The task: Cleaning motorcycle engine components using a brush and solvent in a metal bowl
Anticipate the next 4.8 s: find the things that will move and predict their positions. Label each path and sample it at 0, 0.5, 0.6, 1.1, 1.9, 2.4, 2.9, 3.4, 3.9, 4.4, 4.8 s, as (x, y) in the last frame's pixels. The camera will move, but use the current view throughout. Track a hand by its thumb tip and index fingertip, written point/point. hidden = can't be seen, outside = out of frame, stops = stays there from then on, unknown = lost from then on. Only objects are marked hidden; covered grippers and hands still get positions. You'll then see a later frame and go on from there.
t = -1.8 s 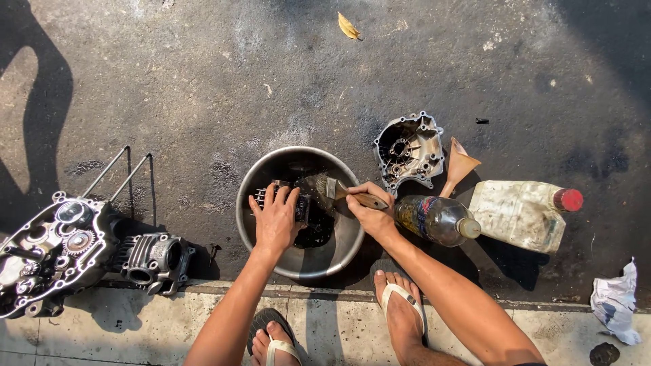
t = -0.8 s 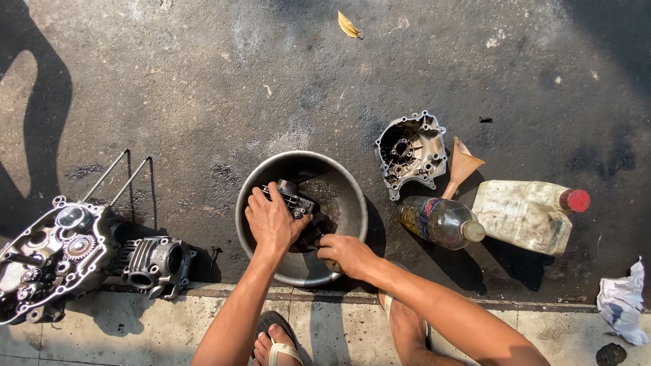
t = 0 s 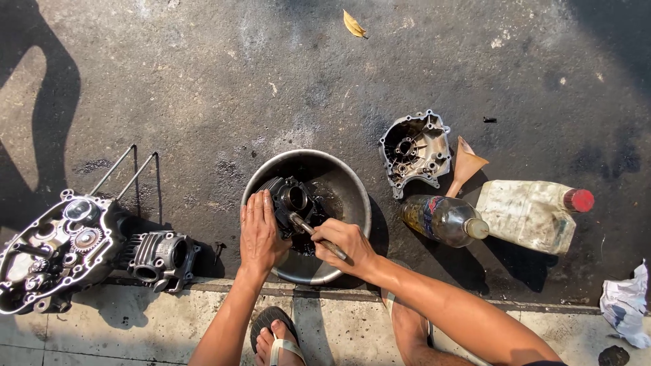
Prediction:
finned engine cylinder block: (286, 202) (295, 202) (295, 200) (293, 198) (300, 207) (295, 206) (295, 207) (296, 203) (298, 206) stops
wooden-handled paint brush: (316, 235) (327, 215) (320, 213) (327, 248) (335, 202) (343, 207) (345, 227) (333, 235) (335, 235) (340, 226) (347, 225)
left hand: (288, 243)/(266, 193) (292, 239)/(286, 190) (292, 239)/(285, 189) (281, 238)/(281, 189) (275, 233)/(289, 193) (269, 225)/(283, 190) (271, 231)/(279, 190) (282, 238)/(281, 186) (280, 232)/(292, 191) (289, 226)/(300, 196) (288, 231)/(296, 196)
right hand: (317, 238)/(312, 235) (319, 221)/(319, 217) (320, 226)/(319, 223) (329, 251)/(327, 252) (333, 215)/(332, 210) (338, 212)/(338, 212) (337, 229)/(337, 227) (333, 239)/(329, 236) (332, 239)/(328, 241) (335, 235)/(332, 235) (347, 236)/(343, 235)

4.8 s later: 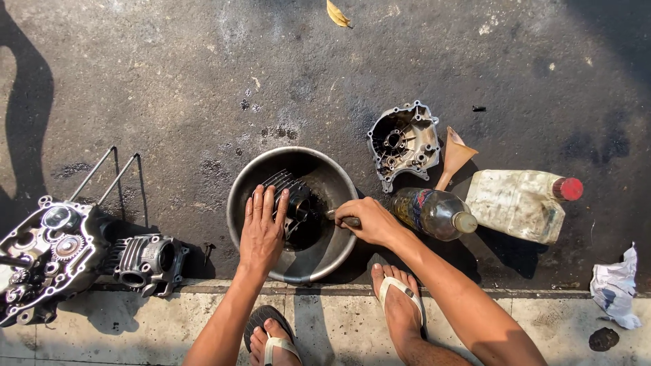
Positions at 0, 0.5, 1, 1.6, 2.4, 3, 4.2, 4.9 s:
finned engine cylinder block: (290, 202) (282, 205) (278, 212) (266, 208) (280, 215) (282, 231) (284, 201) (280, 214)
wooden-handled paint brush: (338, 218) (327, 252) (328, 250) (296, 204) (324, 222) (307, 224) (318, 222) (319, 245)
left hand: (278, 226)/(285, 191) (295, 226)/(262, 189) (266, 193)/(249, 213) (240, 191)/(254, 211) (257, 200)/(251, 222) (268, 206)/(252, 228) (278, 222)/(256, 211) (276, 219)/(248, 204)
right hand: (339, 229)/(334, 228) (332, 253)/(321, 247) (329, 252)/(320, 250) (290, 214)/(284, 212) (326, 230)/(319, 227) (307, 227)/(297, 225) (318, 223)/(314, 229) (319, 251)/(312, 250)

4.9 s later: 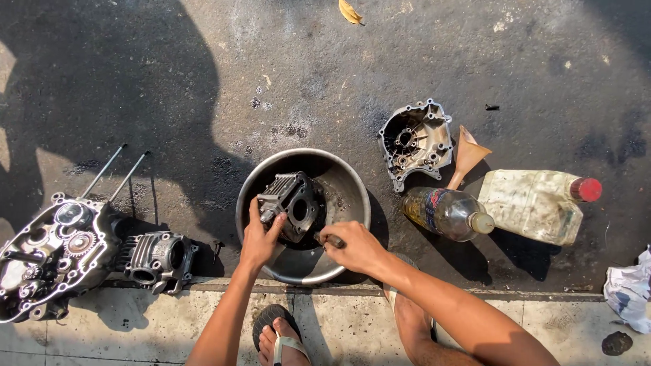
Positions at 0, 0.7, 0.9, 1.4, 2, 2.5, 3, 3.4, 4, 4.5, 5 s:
finned engine cylinder block: (291, 206) (290, 205) (291, 205) (294, 209) (301, 205) (293, 209) (290, 223) (289, 231) (294, 228) (298, 223) (295, 215)
wooden-handled paint brush: (330, 239) (344, 192) (334, 213) (340, 200) (343, 255) stops
clear plastic solvent bottle with dark label: (447, 213) (447, 213) (447, 213) (447, 213) (447, 213) (433, 200) (493, 237) (489, 244) (502, 257) (481, 272) (473, 270)
left hand: (287, 211)/(259, 196) (275, 206)/(258, 200) (280, 206)/(260, 197) (290, 216)/(264, 195) (299, 232)/(274, 191) (298, 218)/(270, 200) (284, 241)/(275, 220) (289, 258)/(268, 226) (296, 257)/(272, 223) (304, 253)/(277, 215) (285, 237)/(281, 216)
right hand: (329, 245)/(323, 243) (339, 200)/(336, 198) (332, 221)/(329, 218) (334, 206)/(333, 202) (402, 262)/(415, 237) (414, 211)/(444, 179) (478, 241)/(423, 183) (468, 246)/(413, 192) (461, 244)/(408, 201) (436, 252)/(387, 214) (430, 260)/(379, 225)

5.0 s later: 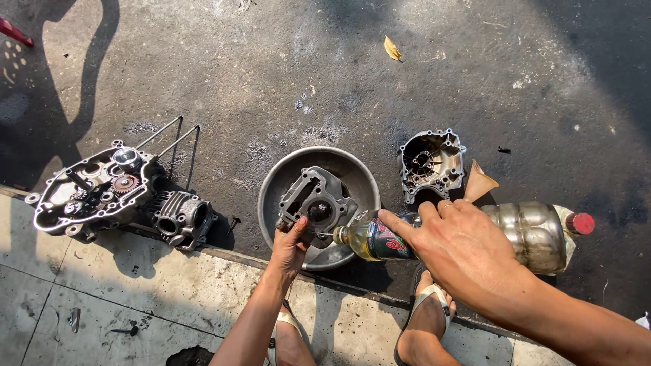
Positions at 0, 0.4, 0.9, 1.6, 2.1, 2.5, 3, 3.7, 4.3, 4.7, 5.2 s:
finned engine cylinder block: (316, 207) (315, 202) (324, 203) (298, 213) (302, 219) (300, 208) (302, 207) (314, 217) (313, 212) stops
clear plastic solvent bottle with dark label: (458, 236) (456, 238) (570, 251) (524, 325) (505, 316) (499, 299) (500, 282) (504, 268) (502, 289) (531, 290) (528, 282)
left hand: (305, 222)/(304, 207) (287, 209)/(301, 207) (325, 207)/(307, 189) (272, 223)/(288, 204) (258, 239)/(283, 210) (269, 224)/(272, 205) (305, 207)/(269, 204) (303, 213)/(280, 227) (271, 224)/(300, 202) (275, 220)/(285, 199) (312, 206)/(282, 198)
right hand: (426, 242)/(389, 204) (427, 242)/(391, 205) (508, 230)/(449, 196) (488, 292)/(431, 255) (472, 279)/(408, 232) (460, 265)/(410, 231) (463, 255)/(423, 226) (458, 240)/(424, 214) (457, 262)/(408, 223) (473, 263)/(428, 229) (470, 257)/(438, 231)

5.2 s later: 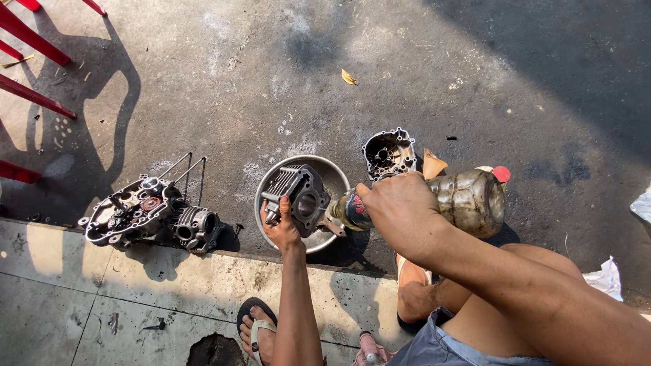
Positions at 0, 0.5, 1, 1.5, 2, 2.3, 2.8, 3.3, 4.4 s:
finned engine cylinder block: (297, 198) (306, 201) (307, 200) (310, 208) (311, 209) (314, 209) (309, 207) (308, 204) (304, 203)
clear plastic solvent bottle with dark label: (421, 205) (417, 191) (408, 200) (415, 193) (406, 195) (421, 189) (426, 193) (422, 196) (417, 195)
left hand: (293, 192)/(274, 194) (300, 200)/(286, 194) (297, 199)/(288, 191) (291, 198)/(293, 197) (289, 188)/(297, 204) (296, 192)/(289, 208) (308, 196)/(283, 201) (305, 197)/(280, 201) (302, 204)/(279, 198)
right hand: (388, 199)/(370, 189) (390, 184)/(367, 173) (381, 193)/(359, 184) (381, 188)/(365, 182) (377, 187)/(358, 178) (391, 180)/(376, 175) (399, 181)/(385, 178) (393, 182)/(376, 176) (392, 187)/(371, 177)

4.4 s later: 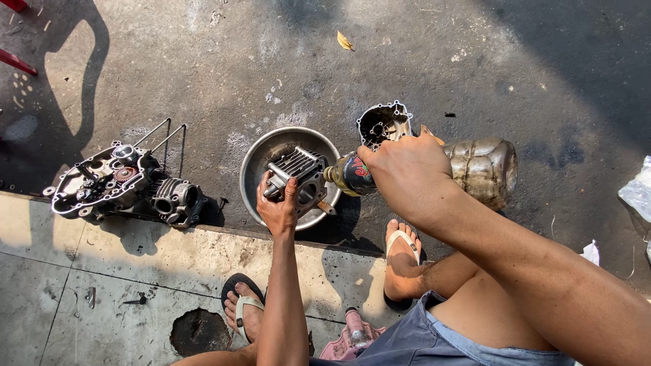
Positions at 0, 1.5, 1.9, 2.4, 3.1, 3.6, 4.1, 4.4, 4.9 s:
finned engine cylinder block: (298, 179) (297, 192) (286, 194) (274, 198) (273, 189) (271, 183) (278, 174) (281, 183) (279, 184)
clear plastic solvent bottle with dark label: (422, 173) (431, 164) (436, 178) (421, 180) (411, 185) (413, 181) (396, 196) (411, 194) (406, 192)
left hand: (296, 180)/(271, 173) (261, 196)/(274, 183) (259, 194)/(283, 178) (259, 194)/(288, 182) (241, 200)/(265, 183) (237, 199)/(249, 178) (256, 180)/(268, 176) (257, 187)/(276, 186) (254, 193)/(278, 189)
right hand: (395, 164)/(373, 153) (409, 154)/(377, 148) (405, 160)/(378, 161) (396, 170)/(369, 171) (388, 175)/(356, 166) (390, 173)/(359, 154) (372, 192)/(345, 177) (381, 190)/(364, 182) (381, 186)/(353, 165)

